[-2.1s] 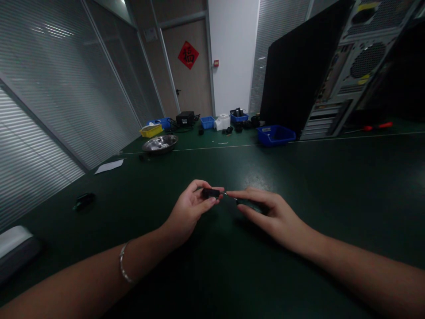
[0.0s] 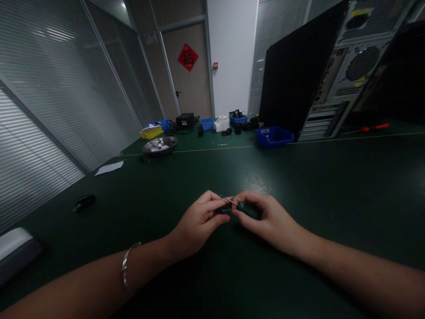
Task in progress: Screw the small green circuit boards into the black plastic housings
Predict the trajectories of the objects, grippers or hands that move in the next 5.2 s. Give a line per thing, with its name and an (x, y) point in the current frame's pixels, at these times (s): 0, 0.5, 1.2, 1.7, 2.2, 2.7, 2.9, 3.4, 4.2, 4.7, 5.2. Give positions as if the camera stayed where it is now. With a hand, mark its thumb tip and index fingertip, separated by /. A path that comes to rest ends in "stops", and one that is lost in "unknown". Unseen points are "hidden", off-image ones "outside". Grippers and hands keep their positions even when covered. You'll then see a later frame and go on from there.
green-handled screwdriver: (246, 208) (245, 209) (249, 206) (253, 207) (257, 196) (248, 207) stops
black plastic housing: (224, 209) (223, 210) (218, 203) (136, 159) (166, 175) (210, 199) (211, 199) (212, 199) (217, 202) (204, 192) (212, 194)
small green circuit board: (225, 211) hidden hidden hidden hidden (210, 199) (211, 199) (211, 199) (212, 200) (202, 189) (209, 194)
left hand: (231, 218)/(240, 203) (230, 213)/(240, 203) (219, 204)/(225, 195) (139, 161)/(139, 155) (170, 168)/(171, 162) (220, 203)/(219, 196) (220, 200)/(219, 195) (220, 201)/(219, 195) (219, 200)/(219, 197) (209, 192)/(206, 184) (213, 195)/(220, 189)
right hand: (234, 214)/(230, 212) (234, 213)/(231, 213) (237, 209)/(236, 210) (242, 209)/(238, 208) (249, 193)/(246, 194) (240, 211)/(227, 201) (242, 211)/(227, 201) (239, 208)/(226, 200) (238, 211)/(224, 202) (238, 205)/(226, 196) (238, 207)/(226, 198)

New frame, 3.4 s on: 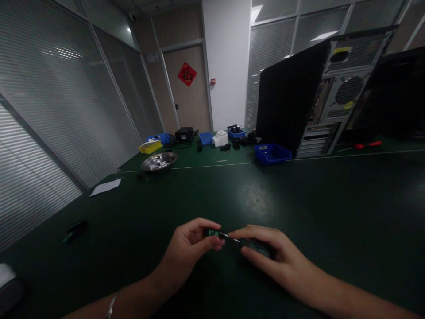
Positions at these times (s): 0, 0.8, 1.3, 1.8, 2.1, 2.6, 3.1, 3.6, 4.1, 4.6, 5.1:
black plastic housing: (213, 234) (218, 237) (205, 224) (213, 227) (212, 231) (218, 237) (219, 237) (172, 191) (140, 188) (147, 189) (204, 217)
small green circuit board: (212, 234) (213, 235) (203, 221) (210, 227) (213, 230) (217, 237) hidden hidden hidden hidden hidden
left hand: (221, 238)/(220, 228) (220, 236)/(221, 229) (210, 225)/(206, 214) (214, 230)/(221, 219) (214, 231)/(225, 227) (217, 235)/(228, 237) (215, 232)/(228, 236) (169, 192)/(174, 187) (136, 185)/(138, 182) (145, 189)/(147, 182) (201, 225)/(207, 209)
right hand: (242, 249)/(228, 237) (241, 252)/(226, 239) (241, 245)/(227, 232) (240, 247)/(228, 233) (241, 251)/(226, 236) (241, 254)/(226, 239) (241, 251)/(226, 239) (242, 251)/(227, 238) (242, 251)/(227, 240) (242, 251)/(228, 240) (242, 257)/(233, 245)

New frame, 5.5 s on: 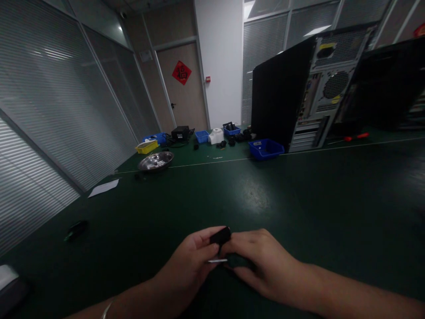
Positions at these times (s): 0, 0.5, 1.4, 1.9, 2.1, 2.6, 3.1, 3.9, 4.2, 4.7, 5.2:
green-handled screwdriver: (236, 261) (236, 266) (244, 232) (243, 236) (242, 237) (243, 232) (244, 230) (244, 232) (244, 232) (243, 233) (241, 237)
black plastic housing: (220, 237) (226, 242) (222, 237) (222, 241) (222, 241) (222, 241) (140, 187) (123, 189) (170, 191) (203, 217) (206, 225)
small green circuit board: hidden hidden (225, 238) (226, 243) (226, 244) (225, 245) hidden hidden hidden (200, 217) (205, 224)
left hand: (224, 245)/(234, 229) (231, 254)/(243, 240) (225, 244)/(231, 225) (228, 247)/(234, 230) (229, 249)/(234, 230) (225, 244)/(229, 231) (141, 185)/(144, 182) (123, 181)/(126, 180) (171, 190)/(173, 182) (205, 223)/(203, 204) (213, 231)/(216, 220)
right hand: (238, 273)/(221, 265) (235, 270)/(226, 262) (236, 240)/(231, 243) (236, 244)/(235, 248) (237, 246)/(235, 250) (230, 241)/(233, 242) (233, 238)/(237, 242) (233, 240)/(236, 244) (232, 241)/(236, 244) (232, 237)/(228, 234) (231, 242)/(221, 235)

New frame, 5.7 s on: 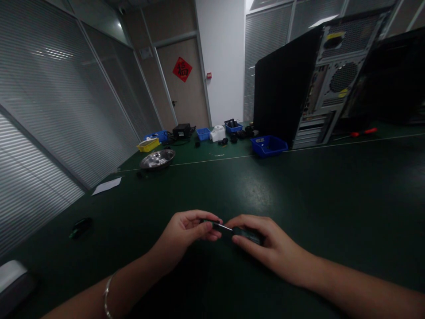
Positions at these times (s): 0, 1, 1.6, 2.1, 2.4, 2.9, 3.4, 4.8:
green-handled screwdriver: (244, 234) (244, 236) (244, 234) (244, 233) (244, 233) (244, 235) (244, 236) (239, 243)
black plastic housing: (212, 225) (213, 223) (202, 213) (208, 217) (210, 220) (213, 223) (213, 224) (215, 218)
small green circuit board: hidden hidden (205, 215) (206, 218) (207, 220) hidden hidden (220, 249)
left hand: (214, 223)/(219, 219) (215, 224)/(216, 218) (205, 209)/(202, 205) (209, 214)/(214, 214) (213, 222)/(219, 217) (213, 223)/(222, 219) (215, 224)/(222, 220) (212, 212)/(217, 213)
right hand: (233, 239)/(222, 232) (233, 243)/(220, 233) (234, 238)/(222, 231) (233, 237)/(221, 229) (233, 237)/(222, 230) (233, 240)/(220, 231) (233, 242)/(219, 231) (233, 251)/(219, 241)

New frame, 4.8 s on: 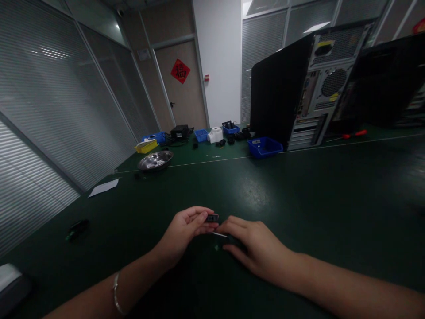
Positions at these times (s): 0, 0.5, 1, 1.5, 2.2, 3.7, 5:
green-handled screwdriver: (235, 241) (234, 247) (244, 239) (242, 252) (244, 244) (241, 229) (242, 227)
black plastic housing: (212, 218) (214, 221) (220, 233) (221, 243) (217, 231) (220, 237) (220, 234)
small green circuit board: (216, 247) (218, 246) (220, 244) (222, 243) hidden (222, 240) (221, 237)
left hand: (209, 212)/(214, 213) (211, 215)/(216, 216) (220, 230)/(226, 227) (223, 233)/(226, 239) (221, 233)/(220, 227) (225, 250)/(219, 232) (218, 226)/(219, 228)
right hand: (229, 250)/(216, 240) (230, 256)/(220, 248) (235, 244)/(227, 240) (233, 253)/(228, 247) (238, 245)/(220, 235) (226, 236)/(222, 230) (229, 233)/(226, 227)

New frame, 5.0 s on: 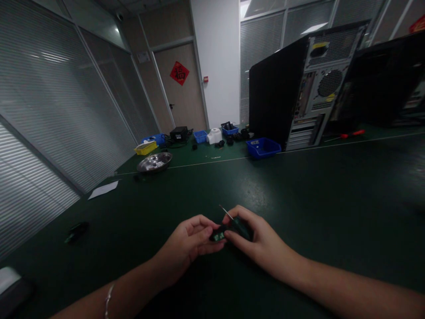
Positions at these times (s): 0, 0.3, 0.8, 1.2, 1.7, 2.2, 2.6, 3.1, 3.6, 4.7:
green-handled screwdriver: (240, 227) (240, 228) (239, 239) (240, 240) (239, 243) (240, 238) (242, 235) (243, 232) (242, 222) (239, 227)
black plastic housing: (218, 234) (219, 234) (219, 239) (219, 241) (218, 239) (217, 238) (215, 234) (210, 227) (200, 216) hidden
left hand: (216, 226)/(217, 228) (219, 238)/(227, 224) (220, 241)/(221, 228) (223, 245)/(223, 230) (221, 244)/(222, 228) (223, 244)/(227, 227) (219, 240)/(224, 223) (212, 228)/(216, 215) (201, 211)/(206, 204) (199, 216)/(211, 216)
right hand: (227, 233)/(224, 227) (227, 233)/(225, 230) (227, 248)/(220, 237) (227, 252)/(220, 240) (226, 252)/(216, 241) (226, 247)/(216, 234) (225, 244)/(220, 235) (227, 240)/(221, 232) (230, 224)/(222, 219) (228, 233)/(221, 222)

